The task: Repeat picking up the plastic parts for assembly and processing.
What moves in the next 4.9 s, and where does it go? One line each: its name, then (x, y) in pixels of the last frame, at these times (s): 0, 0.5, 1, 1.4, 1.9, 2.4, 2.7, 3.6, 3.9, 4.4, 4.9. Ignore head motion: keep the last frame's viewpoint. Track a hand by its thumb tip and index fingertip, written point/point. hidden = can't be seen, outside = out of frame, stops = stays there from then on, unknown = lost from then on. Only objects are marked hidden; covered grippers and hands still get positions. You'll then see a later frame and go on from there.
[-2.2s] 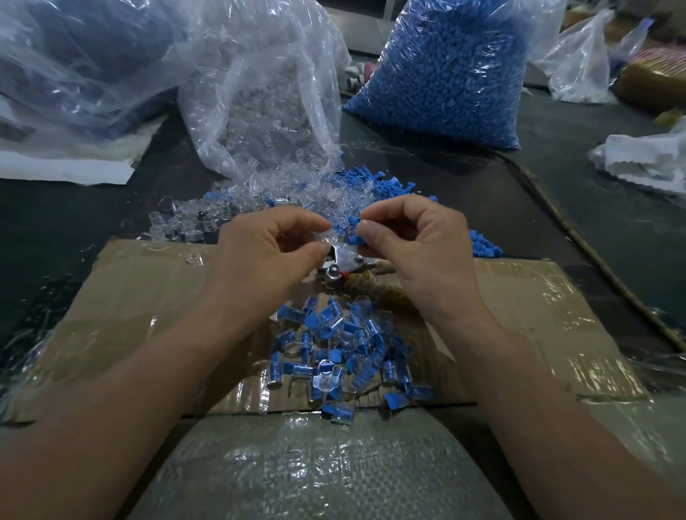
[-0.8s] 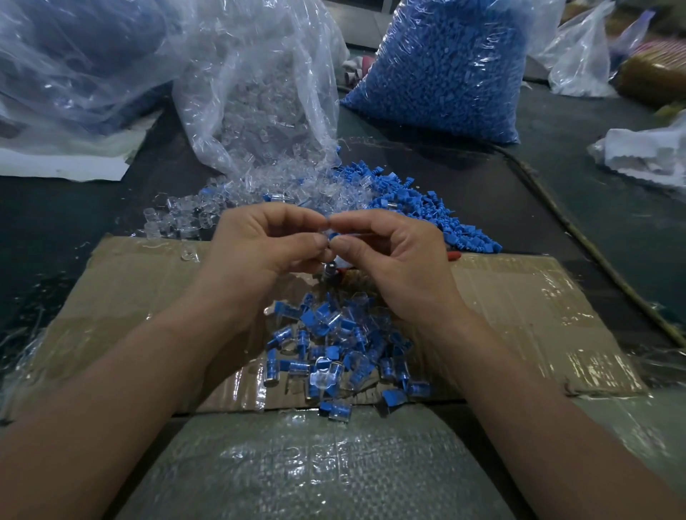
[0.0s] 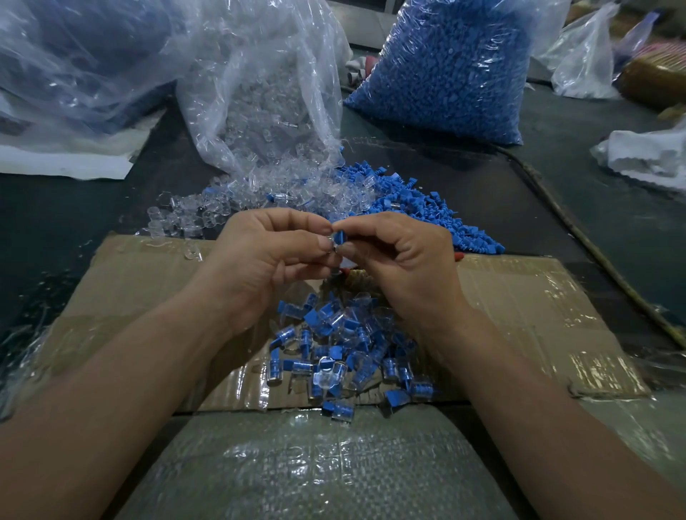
pliers with taped handles: (357, 280) (357, 280) (357, 280) (371, 279) (373, 263) (371, 228) (361, 232) (359, 237) (360, 236) (380, 271) (373, 278)
blue plastic insert: (339, 238) (335, 244) (323, 227) (321, 224) (313, 218) (305, 209) (306, 208) (305, 212) (306, 210) (359, 266) hidden
clear plastic housing: (332, 240) (331, 245) (320, 232) (318, 228) (312, 224) (307, 216) (310, 214) (309, 215) (309, 214) (354, 259) hidden
left hand: (330, 253)/(337, 242) (334, 253)/(331, 243) (318, 238)/(316, 228) (317, 235)/(313, 225) (308, 230)/(307, 221) (302, 216)/(302, 208) (303, 216)/(303, 208) (303, 218)/(305, 214) (303, 218)/(305, 214) (348, 263)/(353, 250) (339, 252)/(346, 245)
right hand: (337, 242)/(332, 214) (337, 244)/(330, 221) (382, 248)/(379, 224) (388, 307)/(374, 246) (390, 267)/(381, 252) (364, 248)/(380, 234) (352, 257)/(366, 238) (365, 259)/(366, 248) (365, 258)/(362, 236) (362, 294)/(361, 246) (370, 305)/(362, 240)

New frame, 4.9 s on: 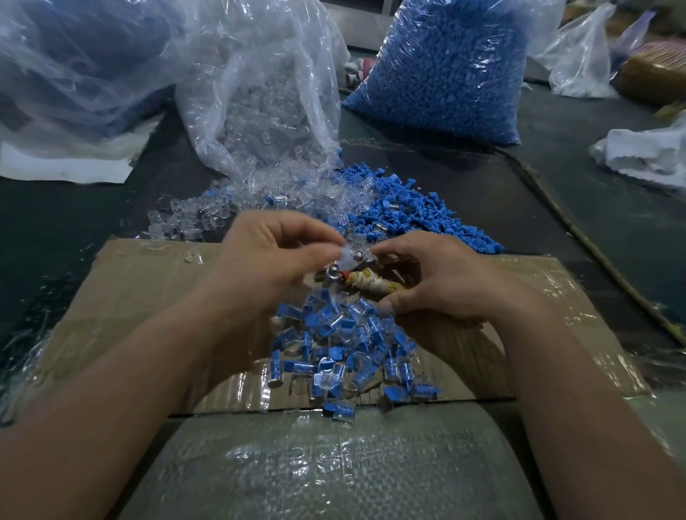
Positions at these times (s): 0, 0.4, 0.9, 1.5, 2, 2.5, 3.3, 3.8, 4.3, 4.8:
blue plastic insert: hidden hidden hidden hidden (426, 229) (425, 215) (410, 214) (342, 233) (340, 242) (344, 242)
clear plastic housing: hidden hidden hidden (275, 226) (299, 224) (300, 219) (317, 228) (329, 233) (335, 243) (338, 243)
left hand: (337, 254)/(344, 247) (282, 234)/(286, 198) (273, 230)/(273, 220) (279, 225)/(287, 195) (298, 232)/(308, 195) (302, 231)/(308, 210) (313, 234)/(318, 224) (329, 239)/(330, 229) (339, 248)/(345, 234) (339, 253)/(340, 241)
right hand: (370, 306)/(361, 241) (372, 250)/(366, 243) (422, 209)/(417, 214) (437, 224)/(447, 204) (423, 231)/(419, 218) (420, 215)/(417, 206) (407, 219)/(396, 195) (337, 242)/(338, 233) (332, 254)/(336, 237) (332, 249)/(336, 212)

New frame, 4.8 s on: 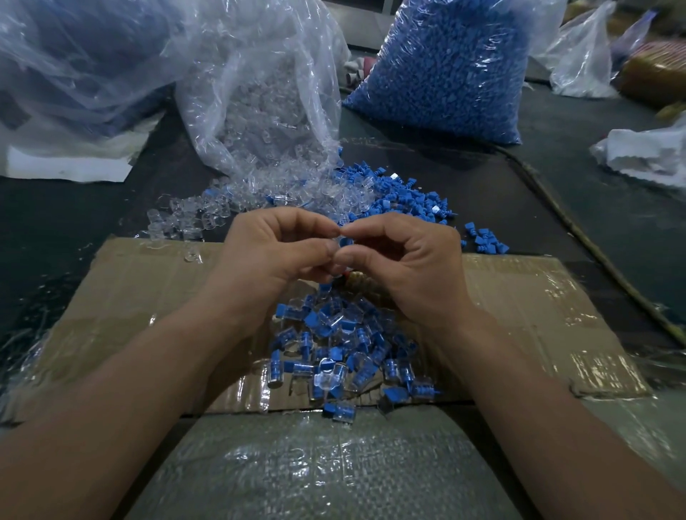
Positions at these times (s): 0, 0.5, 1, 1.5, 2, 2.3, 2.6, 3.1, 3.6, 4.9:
pliers with taped handles: (357, 281) (357, 281) (357, 281) (357, 281) (357, 281) (372, 279) (369, 257) (368, 228) (359, 234) (385, 275)
blue plastic insert: (345, 241) (344, 243) (346, 248) (339, 255) (325, 231) (320, 223) (307, 215) (306, 209) (307, 209) (370, 292)
clear plastic housing: (339, 242) (338, 246) (341, 250) (334, 256) (322, 235) (318, 228) (307, 220) (308, 214) (312, 214) (364, 288)
left hand: (340, 252)/(340, 240) (336, 254)/(346, 241) (342, 260)/(342, 248) (337, 257)/(337, 253) (320, 240)/(318, 234) (314, 235)/(313, 226) (306, 224)/(304, 216) (303, 217)/(303, 210) (307, 216)/(307, 212) (363, 286)/(368, 277)
right hand: (333, 249)/(337, 212) (339, 247)/(338, 220) (344, 251)/(340, 226) (337, 259)/(333, 230) (388, 296)/(379, 247) (383, 299)/(376, 243) (387, 265)/(381, 243) (393, 256)/(383, 220) (371, 268)/(369, 238) (374, 302)/(369, 250)

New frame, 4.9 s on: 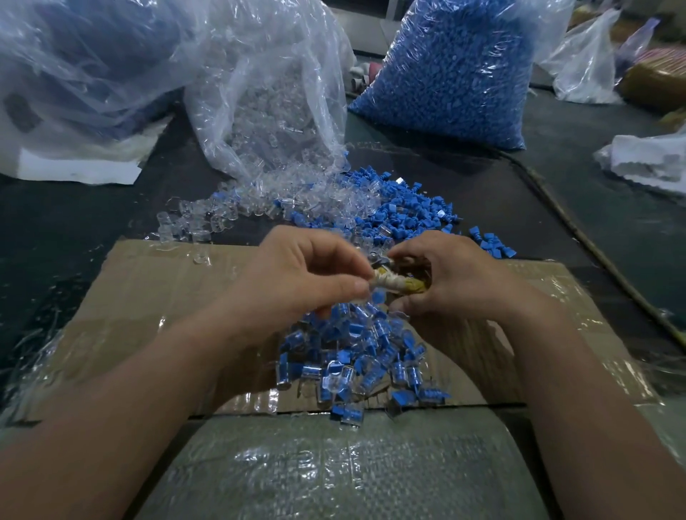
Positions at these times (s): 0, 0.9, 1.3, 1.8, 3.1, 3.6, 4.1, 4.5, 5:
blue plastic insert: hidden hidden hidden hidden (427, 227) (407, 217) (356, 235) (352, 244) (351, 248)
clear plastic housing: hidden hidden hidden (305, 243) (331, 234) (331, 228) (341, 239) (348, 247) (346, 250)
left hand: (372, 290)/(377, 281) (278, 232)/(274, 185) (283, 233)/(288, 205) (303, 242)/(309, 232) (328, 246)/(341, 227) (338, 245)/(342, 217) (336, 243)/(338, 238) (347, 249)/(349, 243) (346, 258)/(353, 251)
right hand: (381, 306)/(375, 254) (386, 268)/(382, 253) (386, 267)/(382, 254) (386, 269)/(383, 255) (418, 220)/(432, 224) (404, 218)/(395, 205) (356, 242)/(357, 230) (344, 249)/(352, 244) (338, 258)/(339, 226)

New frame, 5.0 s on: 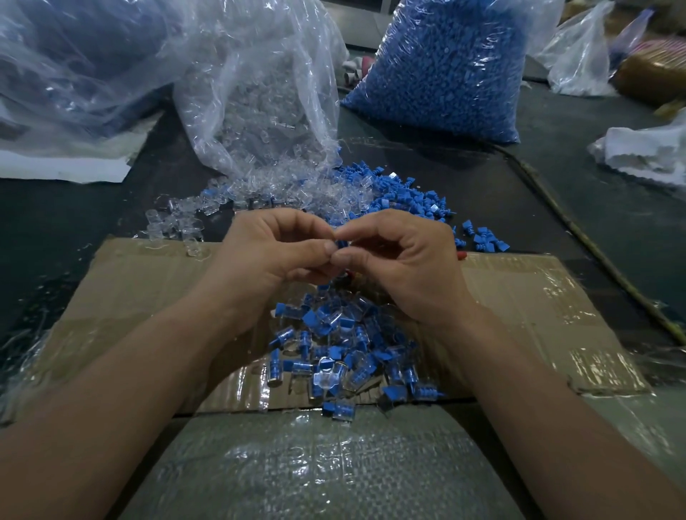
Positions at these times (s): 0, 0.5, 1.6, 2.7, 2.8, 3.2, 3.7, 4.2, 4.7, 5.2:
pliers with taped handles: (359, 280) (359, 280) (359, 280) (396, 210) (385, 214) (363, 234) (361, 237) (359, 238) (366, 242) (384, 270)
blue plastic insert: (342, 243) (345, 247) (322, 227) (310, 213) (311, 213) (311, 210) (308, 212) (306, 213) (299, 208) (361, 272)
clear plastic housing: (337, 246) (338, 249) (319, 231) (309, 220) (310, 219) (314, 215) (313, 216) (309, 217) (301, 214) (353, 268)
left hand: (337, 253)/(343, 246) (335, 254)/(345, 248) (317, 237)/(316, 230) (305, 218)/(305, 215) (305, 218)/(307, 215) (307, 218)/(310, 214) (306, 218)/(308, 214) (302, 220)/(304, 216) (297, 215)/(299, 211) (355, 268)/(357, 257)
right hand: (329, 254)/(330, 221) (340, 254)/(336, 224) (391, 261)/(393, 236) (405, 240)/(405, 223) (398, 246)/(396, 225) (373, 265)/(372, 236) (367, 267)/(367, 249) (365, 269)/(363, 251) (371, 262)/(369, 236) (359, 298)/(365, 239)

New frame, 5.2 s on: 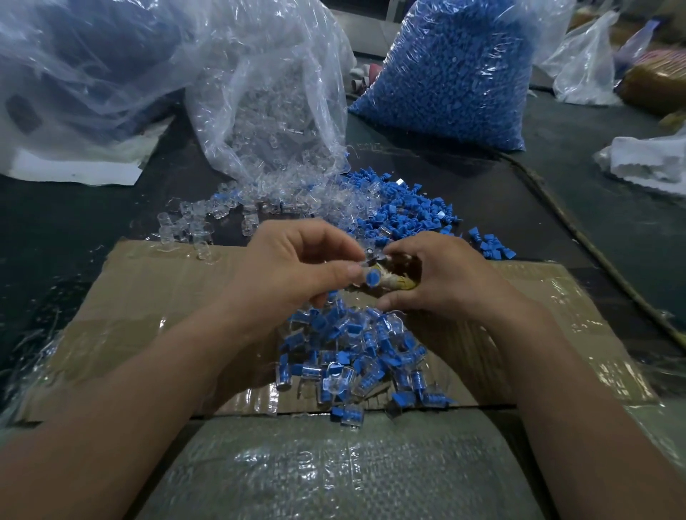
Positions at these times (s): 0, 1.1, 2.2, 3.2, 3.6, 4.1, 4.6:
blue plastic insert: hidden hidden (407, 243) (346, 246) (348, 254) (346, 252) (350, 240)
clear plastic housing: hidden hidden (323, 245) (329, 247) (338, 252) (338, 246) (347, 243)
left hand: (366, 274)/(368, 264) (265, 234)/(272, 227) (331, 253)/(332, 236) (342, 264)/(348, 229) (348, 267)/(356, 229) (357, 257)/(353, 219) (356, 252)/(354, 236)
right hand: (367, 303)/(373, 245) (388, 256)/(380, 249) (401, 241)/(402, 232) (342, 247)/(348, 241) (345, 249)/(349, 243) (351, 254)/(341, 242) (355, 255)/(353, 239)

